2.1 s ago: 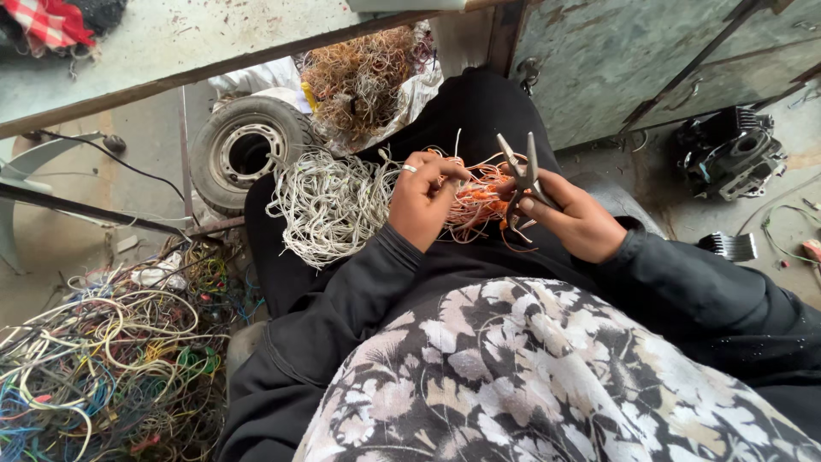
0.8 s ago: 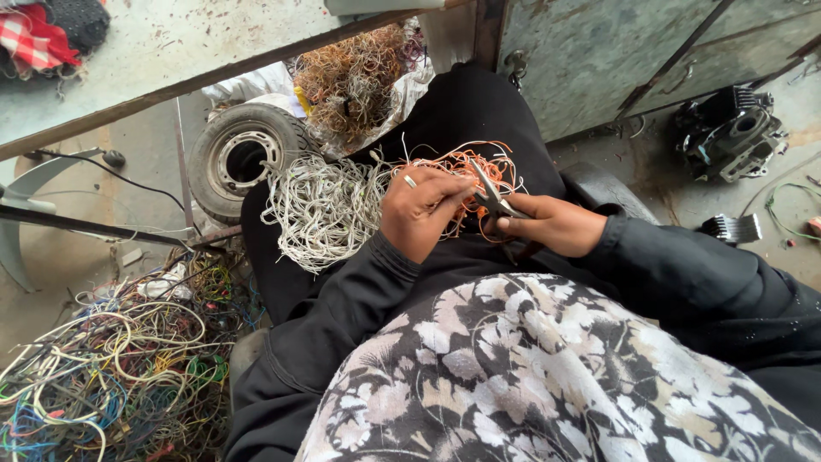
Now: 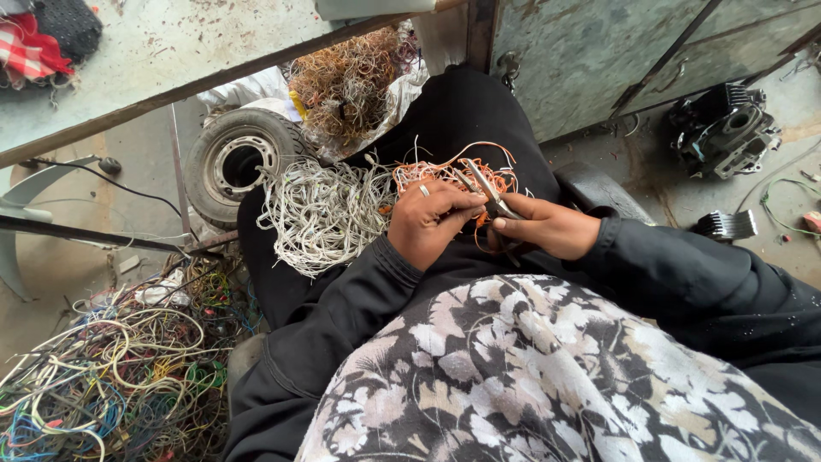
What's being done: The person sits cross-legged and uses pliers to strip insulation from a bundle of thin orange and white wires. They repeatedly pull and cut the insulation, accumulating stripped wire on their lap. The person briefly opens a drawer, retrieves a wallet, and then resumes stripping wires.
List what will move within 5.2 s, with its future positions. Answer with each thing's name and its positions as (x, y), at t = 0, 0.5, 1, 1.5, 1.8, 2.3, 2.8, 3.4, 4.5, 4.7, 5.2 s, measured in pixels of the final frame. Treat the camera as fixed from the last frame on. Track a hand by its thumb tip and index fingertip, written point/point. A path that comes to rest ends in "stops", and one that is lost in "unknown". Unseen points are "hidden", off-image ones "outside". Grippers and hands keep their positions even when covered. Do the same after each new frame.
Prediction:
metal long-nose pliers: (495, 204) (501, 185) (507, 183) (489, 189) (486, 195) (479, 206) (475, 207) (487, 203) (496, 195) (505, 180) (521, 156)
bundle of thin orange and white wires: (446, 187) (462, 198) (460, 194) (458, 201) (453, 202) (454, 206) (468, 197) (473, 191) (472, 198) (448, 197) (443, 187)
left hand: (477, 211)/(479, 199) (447, 175)/(444, 168) (430, 186)/(437, 177) (436, 214)/(439, 198) (437, 201)/(435, 188) (430, 185)/(429, 168) (441, 187)/(440, 171) (460, 197)/(468, 181) (458, 193)/(461, 178) (409, 173)/(410, 162) (452, 217)/(460, 202)
right hand: (499, 221)/(477, 209) (503, 203)/(496, 211) (511, 202)/(487, 190) (492, 214)/(470, 191) (491, 215)/(468, 193) (489, 229)/(457, 211) (487, 236)/(462, 223) (496, 223)/(466, 208) (495, 216)/(482, 218) (506, 205)/(482, 189) (521, 178)/(499, 160)

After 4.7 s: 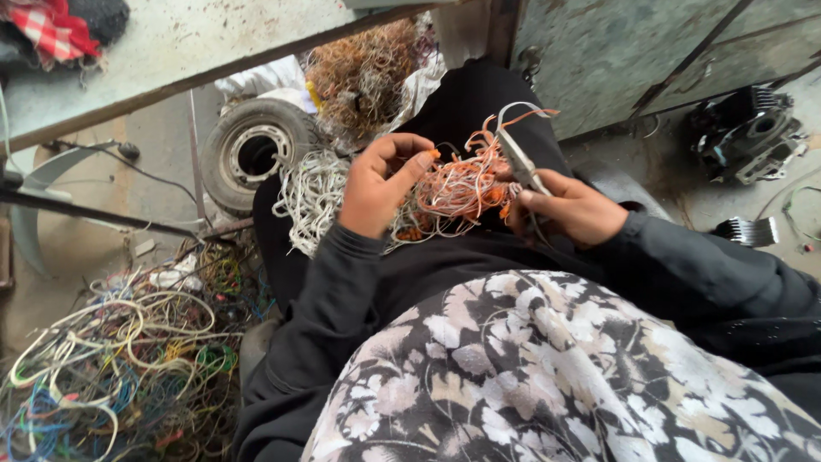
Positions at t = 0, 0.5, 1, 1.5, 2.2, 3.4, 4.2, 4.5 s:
metal long-nose pliers: (523, 169) (542, 145) (490, 192) (497, 195) (499, 179) (485, 180) (483, 175) (494, 167)
bundle of thin orange and white wires: (464, 186) (460, 175) (453, 188) (457, 195) (459, 196) (464, 202) (467, 204) (477, 202)
left hand: (426, 160)/(426, 149) (468, 206)/(477, 191) (460, 198)/(464, 182) (455, 207)/(459, 194) (471, 219)/(483, 216) (463, 214)/(468, 179) (459, 194)/(462, 171) (477, 211)/(482, 189)
right hand: (523, 195)/(499, 178) (541, 168)/(518, 149) (495, 216)/(468, 196) (497, 217)/(472, 200) (507, 202)/(469, 187) (489, 198)/(464, 180) (491, 200)/(473, 180) (498, 193)/(483, 172)

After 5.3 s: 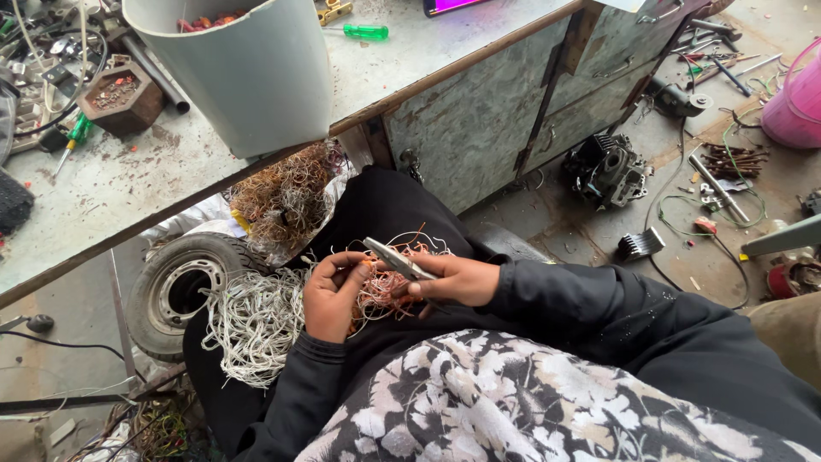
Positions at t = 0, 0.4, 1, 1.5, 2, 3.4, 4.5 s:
metal long-nose pliers: (399, 263) (405, 251) (405, 277) (417, 276) (420, 273) (405, 271) (400, 266)
bundle of thin orange and white wires: (387, 282) (382, 276) (401, 264) (397, 268) (400, 266) (406, 269) (399, 273)
left hand: (363, 267)/(362, 257) (364, 263)/(367, 250) (358, 254)/(359, 243) (364, 256)/(360, 247) (389, 276)/(394, 263) (384, 271)/(381, 262) (386, 273)/(384, 263)
right hand: (411, 288)/(384, 264) (417, 284)/(390, 251) (421, 300)/(405, 291) (427, 293)/(406, 276) (428, 286)/(407, 270) (411, 289)/(391, 285) (415, 264)/(410, 284)

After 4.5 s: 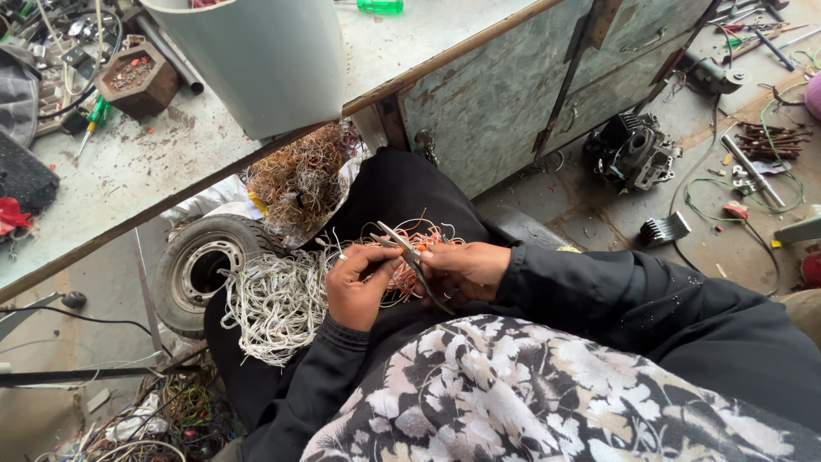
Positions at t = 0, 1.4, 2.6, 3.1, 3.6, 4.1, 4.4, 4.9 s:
metal long-nose pliers: (412, 254) (446, 210) (433, 214) (472, 206) (463, 213) (441, 215) (441, 217) (439, 223)
bundle of thin orange and white wires: (410, 261) (399, 258) (394, 246) (424, 246) (425, 250) (412, 250) stops
left hand: (397, 261)/(396, 250) (366, 263)/(364, 258) (407, 272)/(403, 256) (450, 266)/(448, 253) (441, 256)/(445, 243) (408, 249)/(414, 239) (417, 256)/(422, 243) (419, 259)/(413, 253)
right hand: (427, 252)/(421, 273) (450, 221)/(426, 223) (436, 228)/(417, 226) (468, 221)/(449, 224) (465, 229)/(447, 222) (448, 239)/(425, 223) (447, 240)/(425, 228) (445, 246)/(423, 233)

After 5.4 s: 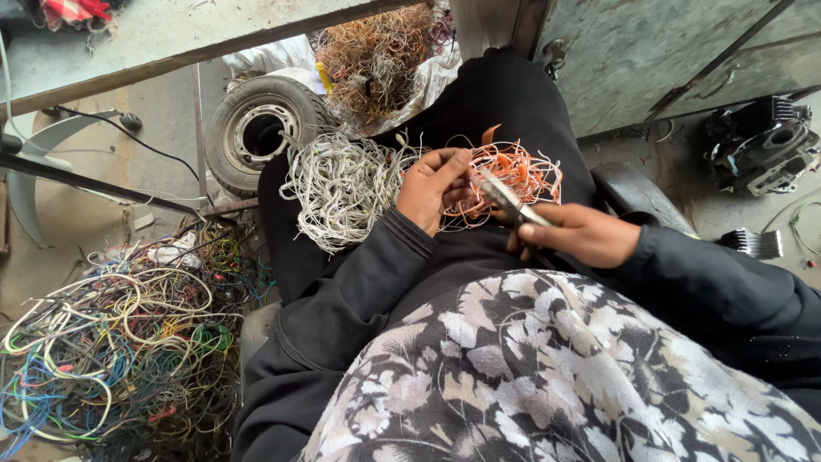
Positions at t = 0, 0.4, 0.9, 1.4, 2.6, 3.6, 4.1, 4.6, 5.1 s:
metal long-nose pliers: (513, 207) (510, 201) (511, 199) (506, 199) (501, 193) (546, 157) (547, 151) (542, 156) (549, 158)
left hand: (461, 154)/(469, 158) (475, 165)/(480, 145) (484, 176)/(482, 167) (491, 194)/(495, 180) (481, 188)/(480, 178) (477, 183)/(481, 175) (496, 204)/(502, 190) (499, 202)/(504, 186) (487, 176)/(489, 166)
right hand: (525, 227)/(505, 227) (524, 219)/(511, 228) (522, 220)/(509, 219) (523, 218)/(502, 211) (504, 210)/(508, 226) (550, 182)/(520, 164) (548, 178)/(520, 152) (542, 181)/(516, 157) (550, 185)/(525, 160)

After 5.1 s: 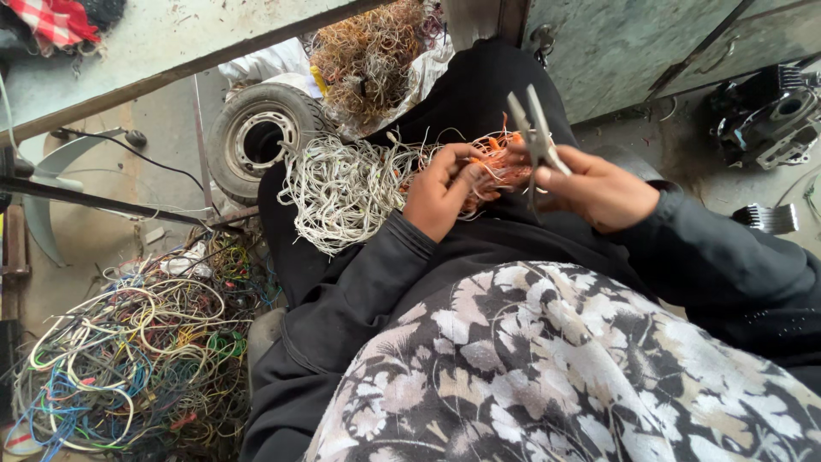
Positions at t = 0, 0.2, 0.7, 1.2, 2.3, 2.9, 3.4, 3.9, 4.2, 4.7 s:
metal long-nose pliers: (540, 145) (515, 193) (514, 186) (518, 189) (531, 156) (537, 160) (543, 144) (545, 148) (519, 191) (514, 189)
bundle of thin orange and white wires: (486, 169) (485, 161) (506, 152) (519, 158) (481, 173) (498, 180) (495, 170) (488, 171) (496, 170) (520, 169)
left hand: (478, 167)/(480, 158) (459, 154)/(460, 141) (487, 175)/(492, 161) (496, 190)/(512, 178) (445, 153)/(445, 145) (492, 184)/(492, 167) (497, 204)/(500, 188) (473, 160)/(475, 146) (455, 148)/(455, 132) (486, 178)/(495, 162)
right hand: (542, 173)/(516, 149) (527, 217)/(498, 204) (526, 205)/(496, 202) (529, 201)/(494, 199) (538, 178)/(504, 165) (551, 182)/(507, 167) (547, 165)/(514, 148) (551, 169)/(518, 144) (532, 207)/(494, 206) (531, 203)/(489, 206)

